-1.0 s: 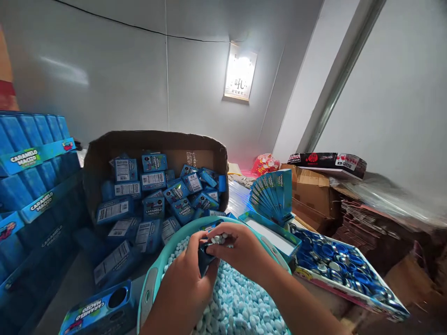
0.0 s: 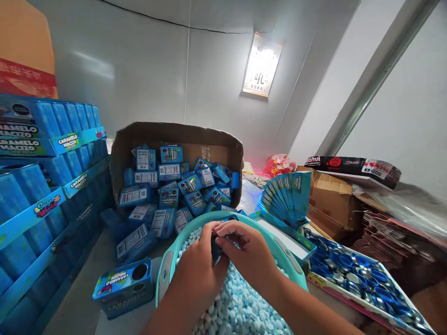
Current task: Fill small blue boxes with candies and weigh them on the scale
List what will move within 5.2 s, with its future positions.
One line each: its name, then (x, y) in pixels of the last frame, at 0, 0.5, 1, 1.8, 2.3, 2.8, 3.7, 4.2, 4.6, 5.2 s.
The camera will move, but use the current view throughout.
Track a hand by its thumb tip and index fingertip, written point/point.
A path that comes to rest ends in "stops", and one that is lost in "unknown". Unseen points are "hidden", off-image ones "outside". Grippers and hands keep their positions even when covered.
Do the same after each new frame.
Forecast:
handful of pale blue candies: hidden hidden hidden hidden hidden (231, 277) (228, 231) (229, 235) (229, 237) hidden
left hand: (223, 249)/(223, 227) (221, 247)/(218, 225) (223, 249)/(206, 211) unknown
right hand: (219, 239)/(218, 239) (224, 243)/(212, 238) (224, 260)/(211, 245) (225, 275)/(236, 278) (240, 297)/(237, 289) (229, 299)/(227, 289) (221, 236)/(221, 231) (221, 243)/(218, 240) (220, 241)/(217, 234) (229, 241)/(220, 229)

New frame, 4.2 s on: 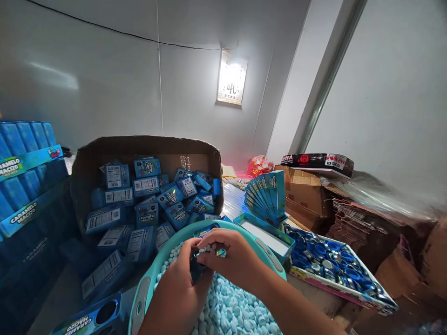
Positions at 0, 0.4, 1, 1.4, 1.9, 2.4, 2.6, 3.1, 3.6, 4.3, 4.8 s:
small blue candy box: (199, 262) (198, 265) (199, 263) (201, 261) (202, 255) (212, 259) (209, 253) (211, 263) (207, 273) (212, 270) (213, 271)
handful of pale blue candies: hidden hidden hidden hidden hidden hidden hidden (218, 289) (203, 244) (214, 250) (209, 264)
left hand: (209, 258)/(205, 242) (209, 260)/(205, 242) (208, 263)/(201, 240) (207, 259)/(198, 235) (194, 244)/(185, 225) unknown
right hand: (200, 259)/(197, 255) (199, 257)/(195, 249) (209, 255)/(198, 243) (204, 253)/(196, 245) (211, 248)/(204, 228) (222, 250)/(217, 228) (224, 270)/(222, 236) (226, 331)/(225, 312) (199, 223)/(201, 235) (212, 221)/(214, 237) (214, 212)/(204, 246)

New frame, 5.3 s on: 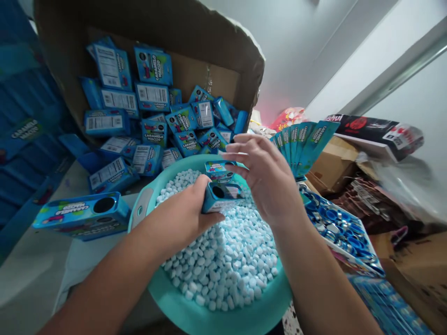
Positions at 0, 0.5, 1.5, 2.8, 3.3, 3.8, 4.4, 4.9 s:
small blue candy box: (222, 196) (217, 193) (217, 196) (254, 184) stops
small blue candy box: (84, 216) (84, 216) (84, 216) (84, 216) (84, 216) (84, 216) (84, 216) (34, 176)
left hand: (223, 214)/(212, 196) (221, 208)/(209, 192) (221, 210)/(210, 195) (233, 253)/(229, 258) (223, 245)/(226, 243) (224, 240)/(225, 240) (184, 214)/(187, 196) (84, 171)/(42, 145)
right hand: (247, 139)/(234, 142) (231, 174)/(229, 180) (219, 180)/(215, 187) (212, 208)/(212, 205) (225, 222)/(221, 230) (230, 224)/(225, 226) (203, 232)/(203, 212) (196, 218)/(207, 222)

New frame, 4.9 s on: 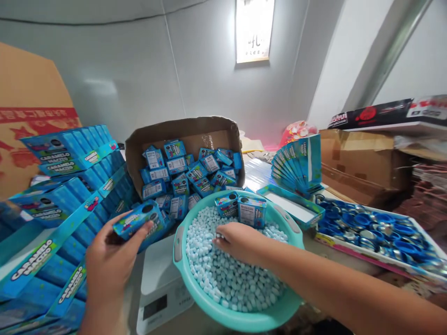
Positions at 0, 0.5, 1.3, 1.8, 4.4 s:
small blue candy box: (140, 225) (208, 222) (215, 218) (215, 218) (213, 222)
handful of pale blue candies: (219, 237) (230, 198) (230, 193) (229, 194) (221, 209)
left hand: (154, 220)/(138, 212) (219, 217)/(210, 206) (223, 223)/(220, 211) (223, 222)/(220, 210) (225, 233)/(217, 211)
right hand: (215, 242)/(225, 244) (224, 183)/(222, 192) (225, 179)/(225, 186) (224, 180)/(223, 188) (220, 190)/(218, 201)

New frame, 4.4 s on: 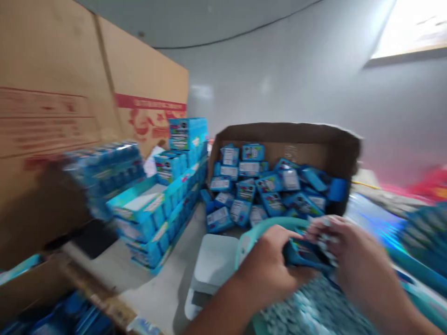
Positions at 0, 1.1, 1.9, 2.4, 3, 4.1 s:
small blue candy box: (307, 256) (300, 250) (300, 250) (298, 250) (301, 249) (293, 243)
left hand: (327, 283)/(312, 243) (316, 259)/(304, 237) (313, 256)/(302, 237) (310, 256)/(301, 236) (309, 257)/(300, 238) (310, 250)/(299, 228)
right hand: (330, 220)/(320, 233) (330, 213)/(321, 223) (328, 214)/(317, 227) (331, 222)/(313, 233) (314, 225)/(299, 231) (311, 236)/(294, 228)

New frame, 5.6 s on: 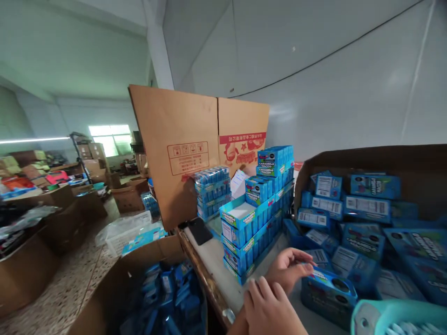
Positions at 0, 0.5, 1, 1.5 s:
left hand: (316, 268)/(311, 259) (298, 247)/(300, 253) (307, 251)/(308, 260) (302, 251)/(311, 264)
right hand: (246, 301)/(248, 298) (234, 307)/(242, 316) (234, 299)/(247, 308) (229, 305)/(245, 311)

